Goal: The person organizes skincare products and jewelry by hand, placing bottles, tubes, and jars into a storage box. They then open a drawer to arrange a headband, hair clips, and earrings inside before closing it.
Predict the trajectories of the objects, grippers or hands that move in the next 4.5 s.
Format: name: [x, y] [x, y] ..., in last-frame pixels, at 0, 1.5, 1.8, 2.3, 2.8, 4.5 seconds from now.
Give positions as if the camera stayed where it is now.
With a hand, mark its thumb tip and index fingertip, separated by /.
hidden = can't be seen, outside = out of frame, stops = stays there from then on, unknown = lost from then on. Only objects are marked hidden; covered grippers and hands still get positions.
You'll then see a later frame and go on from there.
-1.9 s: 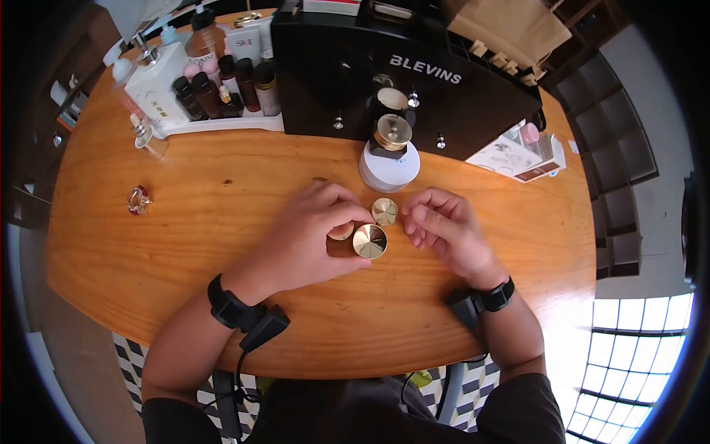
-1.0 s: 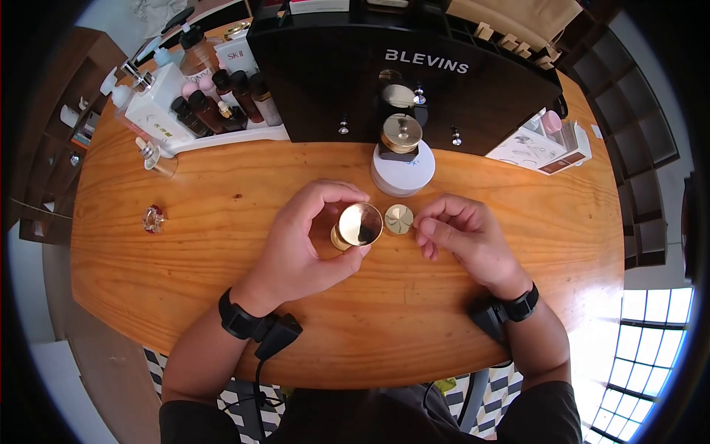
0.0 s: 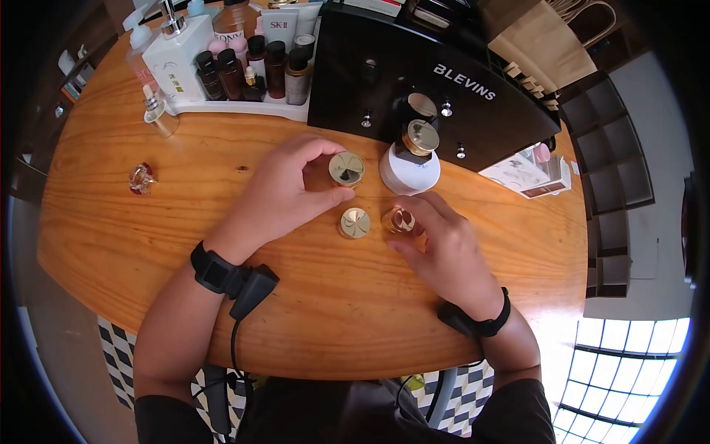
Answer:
larger gold jar: [346, 170] [409, 218] stops
small gold jar: [401, 221] [449, 196] [445, 196] stops
left hand: [345, 192]/[345, 156] [350, 159]/[346, 173] [353, 162]/[344, 174] [346, 167]/[343, 175] [355, 166]/[345, 177] [356, 167]/[344, 177]
right hand: [401, 241]/[401, 210] [461, 209]/[457, 179] [458, 208]/[453, 186] [457, 211]/[456, 187] [453, 211]/[451, 185] [455, 216]/[450, 183]

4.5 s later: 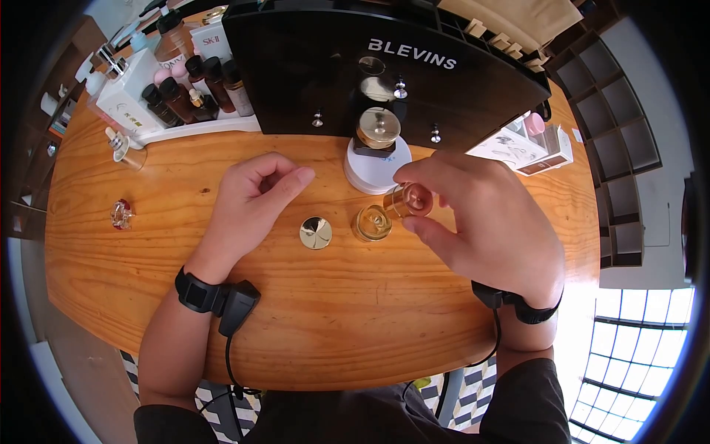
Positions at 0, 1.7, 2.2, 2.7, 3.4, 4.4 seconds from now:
small gold jar: [408, 201] [398, 187] [413, 184] [419, 180] [431, 173] [387, 202]
right hand: [422, 217]/[409, 180] [411, 208]/[403, 167] [425, 200]/[419, 161] [432, 193]/[431, 169] [443, 188]/[443, 162] [403, 220]/[391, 180]

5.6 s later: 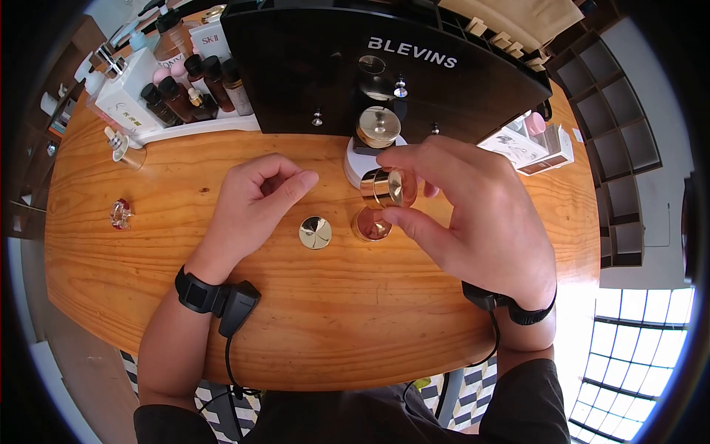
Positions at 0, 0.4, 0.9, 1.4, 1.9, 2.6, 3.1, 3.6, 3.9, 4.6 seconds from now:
small gold jar: [388, 188] [394, 192] [400, 199] [396, 190] [392, 188] [400, 204] [406, 230] [398, 197] [396, 181] hidden
right hand: [396, 211]/[394, 165] [405, 213]/[397, 169] [414, 215]/[403, 176] [414, 213]/[409, 168] [413, 211]/[409, 176] [427, 222]/[403, 185] [433, 246]/[408, 211] [425, 217]/[400, 178] [421, 204]/[396, 160] unknown

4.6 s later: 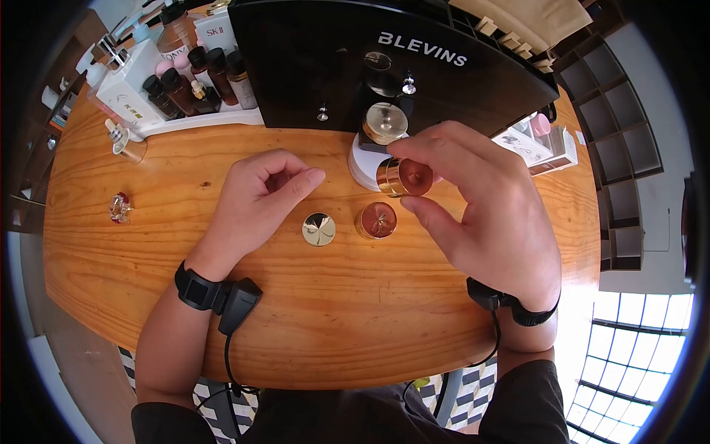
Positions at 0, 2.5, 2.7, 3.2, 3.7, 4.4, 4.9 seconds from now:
small gold jar: hidden [397, 204] [394, 208] [378, 219] [372, 222] [402, 222] [421, 221]

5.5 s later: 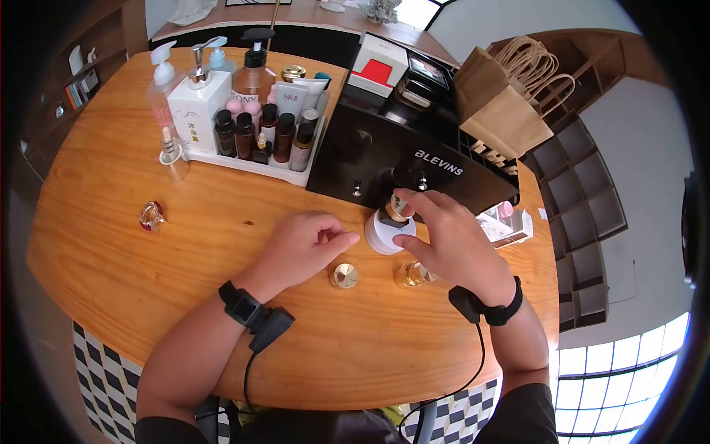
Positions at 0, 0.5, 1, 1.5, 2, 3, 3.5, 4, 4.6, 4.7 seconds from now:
dark square jar with gold lid: [397, 210] [399, 223] [374, 263] [348, 278] stops
round white jar: [388, 233] [388, 233] [388, 233] [388, 233] [388, 233] [383, 232] [430, 96] [380, 89] [373, 93] [374, 93]
right hand: [405, 238]/[405, 197] [402, 239]/[396, 213] [386, 275]/[370, 255] [360, 287]/[348, 271] [398, 247]/[403, 207] [394, 257]/[387, 205] [434, 134]/[438, 58] [377, 106]/[402, 70] [380, 114]/[400, 94] [385, 117]/[407, 99]

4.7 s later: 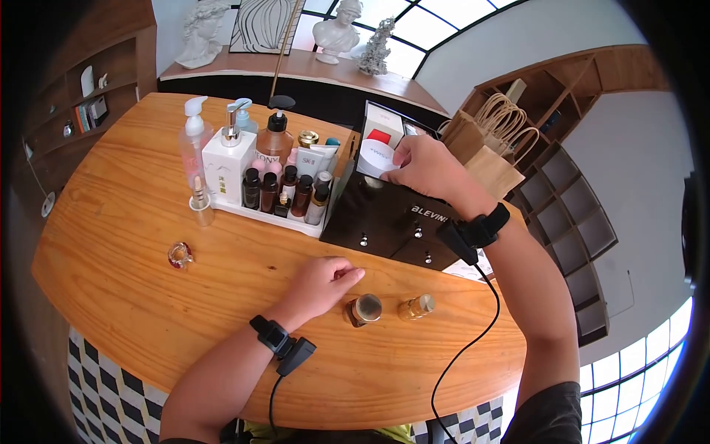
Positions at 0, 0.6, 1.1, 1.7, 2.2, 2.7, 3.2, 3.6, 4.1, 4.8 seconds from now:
larger gold jar: [410, 310] [410, 310] [410, 310] [410, 310] [410, 310] [410, 310] [410, 310] [410, 310] [405, 309] [438, 217]
small gold jar: [424, 304] [424, 304] [424, 304] [424, 304] [423, 303] [420, 305] [420, 304] [420, 304] [420, 306] [459, 197]
right hand: [387, 180]/[403, 163] [387, 178]/[400, 163] [442, 223]/[446, 222] [422, 320]/[427, 283] [423, 317]/[422, 289] [419, 319]/[415, 289] [406, 319]/[405, 280] [418, 322]/[414, 290] [416, 317]/[408, 290] [453, 214]/[444, 175]

